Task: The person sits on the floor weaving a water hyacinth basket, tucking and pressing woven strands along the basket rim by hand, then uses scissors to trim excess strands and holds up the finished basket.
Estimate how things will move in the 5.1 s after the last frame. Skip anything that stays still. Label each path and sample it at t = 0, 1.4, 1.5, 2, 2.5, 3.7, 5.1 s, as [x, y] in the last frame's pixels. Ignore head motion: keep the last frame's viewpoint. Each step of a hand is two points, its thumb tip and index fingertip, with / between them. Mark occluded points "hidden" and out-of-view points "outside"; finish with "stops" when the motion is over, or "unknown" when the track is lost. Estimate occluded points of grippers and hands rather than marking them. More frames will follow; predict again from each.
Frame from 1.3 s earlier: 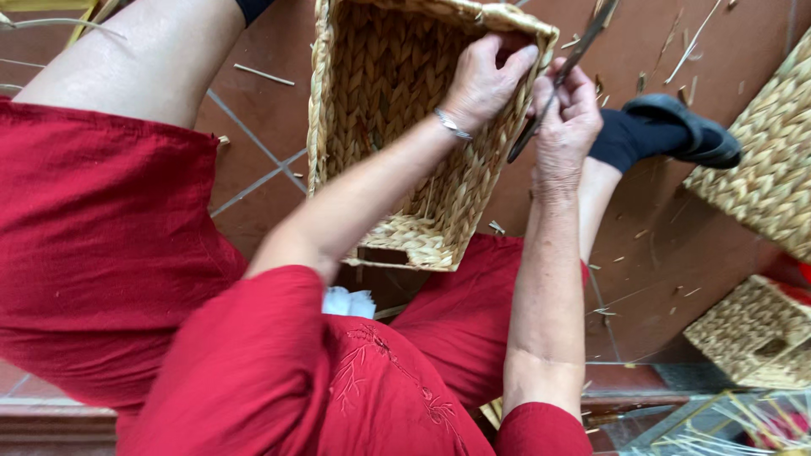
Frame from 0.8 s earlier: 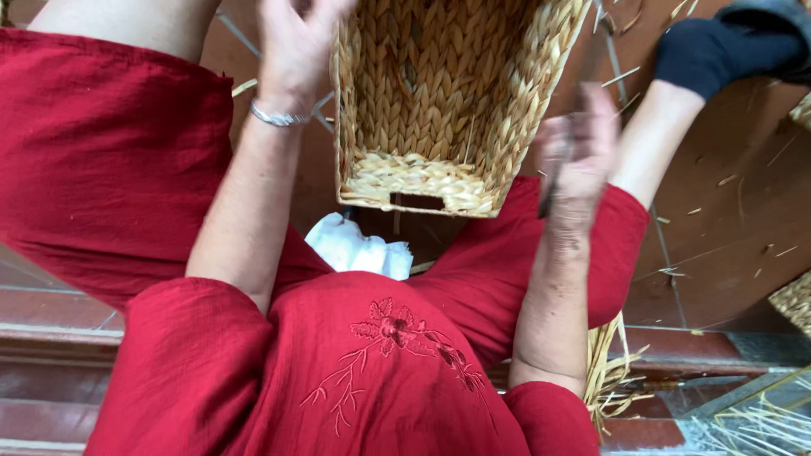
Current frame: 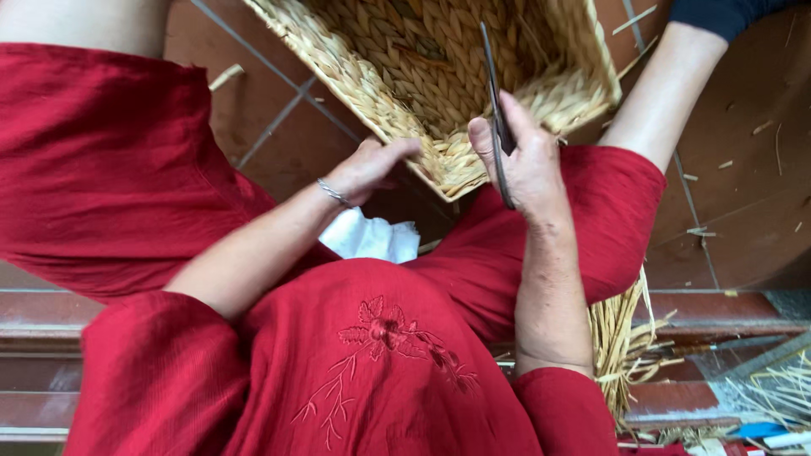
woven water hyacinth basket: [444, 70] [446, 58] [444, 55] [444, 58] [444, 48] [448, 50] [438, 61]
dark metal scissors: [497, 117] [433, 160] [432, 156] [430, 152] [435, 152] [430, 150] [414, 138]
left hand: [411, 146]/[411, 149] [423, 107]/[425, 95] [422, 107]/[425, 96] [427, 104]/[426, 93] [432, 109]/[433, 96] [435, 96]/[432, 90] [412, 97]/[409, 87]
right hand: [468, 127]/[493, 94] [405, 160]/[450, 143] [405, 163]/[449, 143] [409, 176]/[458, 161] [404, 164]/[462, 163] [407, 153]/[450, 176] [393, 139]/[420, 156]

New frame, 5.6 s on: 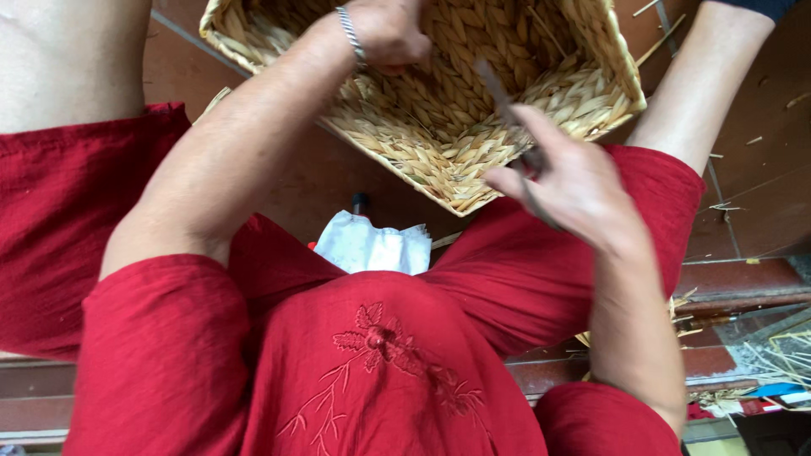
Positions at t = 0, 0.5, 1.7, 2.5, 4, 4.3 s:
woven water hyacinth basket: [444, 76] [444, 76] [409, 46] [412, 41] [406, 21] [408, 17]
dark metal scissors: [517, 133] [602, 174] [506, 129] [501, 109] [612, 97] [609, 95]
left hand: [414, 49]/[411, 43] [408, 115]/[421, 117] [541, 50]/[549, 47] [528, 61]/[542, 36] [544, 78]/[575, 47] [538, 76]/[585, 42]
right hand: [485, 182]/[513, 113] [565, 204]/[603, 154] [543, 116]/[497, 125] [539, 80]/[507, 90] [616, 88]/[602, 63] [615, 96]/[601, 63]

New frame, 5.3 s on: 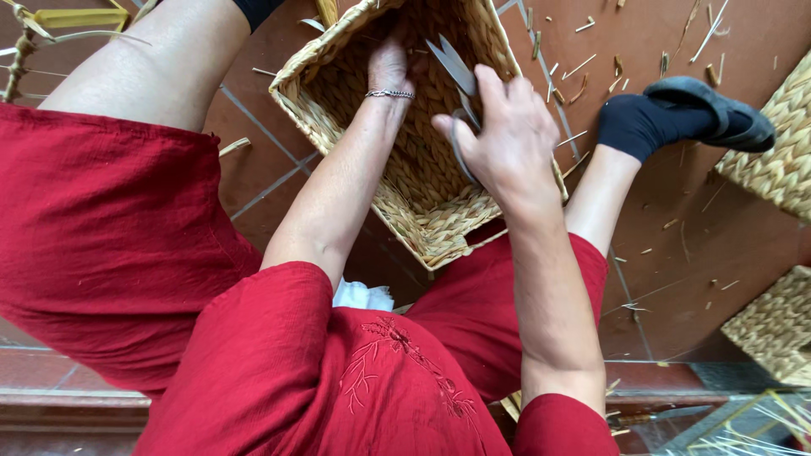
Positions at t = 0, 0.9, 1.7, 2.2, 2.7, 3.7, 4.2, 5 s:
woven water hyacinth basket: [418, 127] [423, 104] [416, 111] [432, 132] [451, 155] [393, 137] [422, 142] [409, 133]
dark metal scissors: [466, 104] [470, 60] [491, 120] [564, 229] [591, 265] [535, 255] [559, 263] [500, 207]
left hand: outside [429, 5]/outside [462, 40]/[465, 50] unknown
right hand: [442, 124]/[486, 70] [422, 70]/[472, 47] [472, 143]/[497, 116] [582, 212]/[565, 205] [586, 261]/[588, 240] [530, 245]/[543, 225] [559, 254]/[559, 230] [479, 197]/[502, 191]

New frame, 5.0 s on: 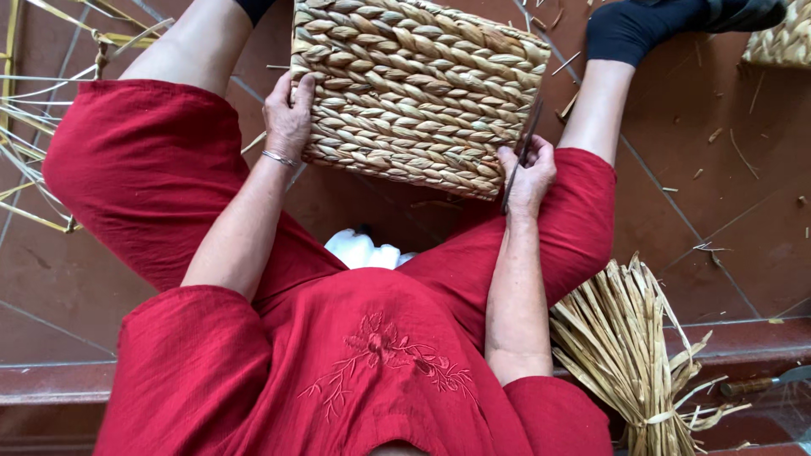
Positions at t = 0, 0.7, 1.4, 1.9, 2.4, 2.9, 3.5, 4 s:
woven water hyacinth basket: [418, 99] [364, 95] [373, 86] [377, 86] [370, 79] [376, 94] [409, 68] [449, 45]
dark metal scissors: [523, 149] [565, 229] [484, 310] [479, 322] [479, 322] hidden hidden hidden
long dried water hyacinth strand: hidden hidden [517, 252] [541, 257] [594, 447] [564, 439] stops
left hand: [311, 71]/[308, 67] [285, 56]/[296, 45] [257, 41]/[274, 33] [287, 60]/[297, 42] [290, 48]/[294, 33] [287, 28]/[292, 11] outside [323, 43]/[316, 15]
right hand: [501, 148]/[524, 137] [560, 219]/[572, 198] [472, 311]/[491, 304] [505, 255]/[506, 264] outside [565, 277]/[577, 271] [569, 120]/[582, 96] [556, 121]/[552, 106]

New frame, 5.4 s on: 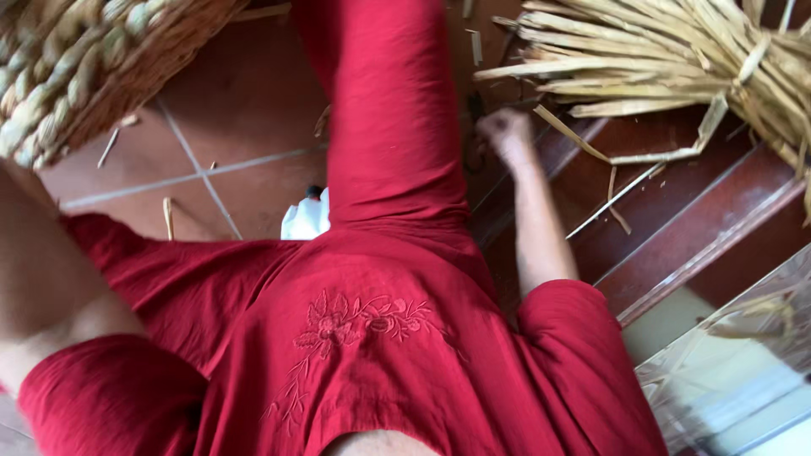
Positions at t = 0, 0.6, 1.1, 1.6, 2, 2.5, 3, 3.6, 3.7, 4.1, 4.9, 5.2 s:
woven water hyacinth basket: [101, 63] [219, 75] [260, 64] [276, 65] [275, 61] [251, 49] [233, 14] outside outside outside [198, 79] [205, 67]
dark metal scissors: [476, 127] [480, 114] [416, 64] [368, 73] [343, 59] [331, 67] outside outside outside [302, 6] outside outside
left hand: [125, 14]/[99, 0] [127, 66]/[138, 82] [104, 20]/[188, 9] [148, 14]/outside [151, 14]/outside outside outside [126, 32]/outside [148, 56]/[142, 22] [54, 12]/[89, 12] outside/[34, 2] outside
right hand: [477, 118]/[478, 121] [467, 129]/[479, 118] [434, 91]/[421, 41] [381, 96]/[338, 61] [353, 67]/[324, 49] [348, 81]/[307, 50] outside outside outside [263, 13]/outside outside [242, 2]/outside

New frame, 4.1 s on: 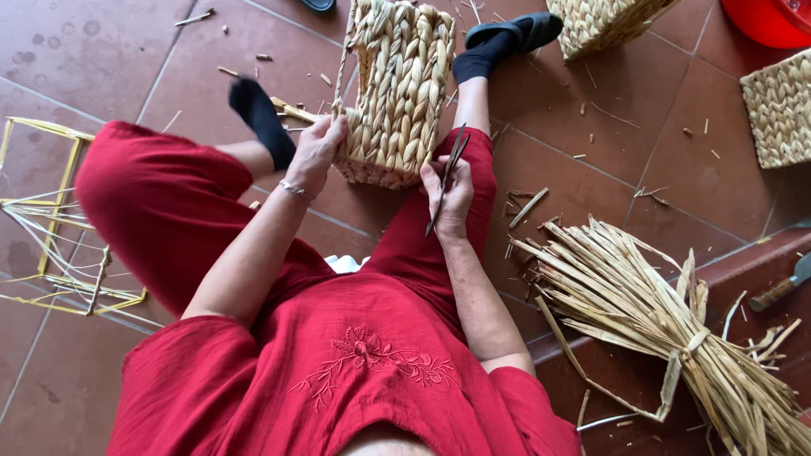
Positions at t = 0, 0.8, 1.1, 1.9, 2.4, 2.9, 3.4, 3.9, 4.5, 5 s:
woven water hyacinth basket: [395, 95] [385, 167] [390, 167] [403, 178] [402, 173] [396, 174] [400, 168] [397, 158] [407, 137] [398, 127]
dark metal scissors: [447, 177] [458, 151] [465, 158] [465, 208] [448, 203] [433, 186] [501, 183] [477, 153] [425, 198] [415, 193]
left hand: [347, 114]/[355, 124] [309, 98]/[349, 107] [374, 122]/[406, 117] [378, 153]/[405, 153] [383, 154]/[415, 157] [389, 149]/[421, 150] [408, 176]/[427, 178] [388, 148]/[414, 150] [403, 105]/[416, 99] [378, 124]/[379, 156]
right hand: [426, 170]/[440, 163] [431, 144]/[457, 129] [438, 153]/[463, 129] [455, 219]/[465, 177] [439, 211]/[446, 174] [423, 195]/[433, 159] [484, 178]/[490, 160] [462, 149]/[462, 144] [415, 207]/[425, 174] [400, 194]/[405, 174]

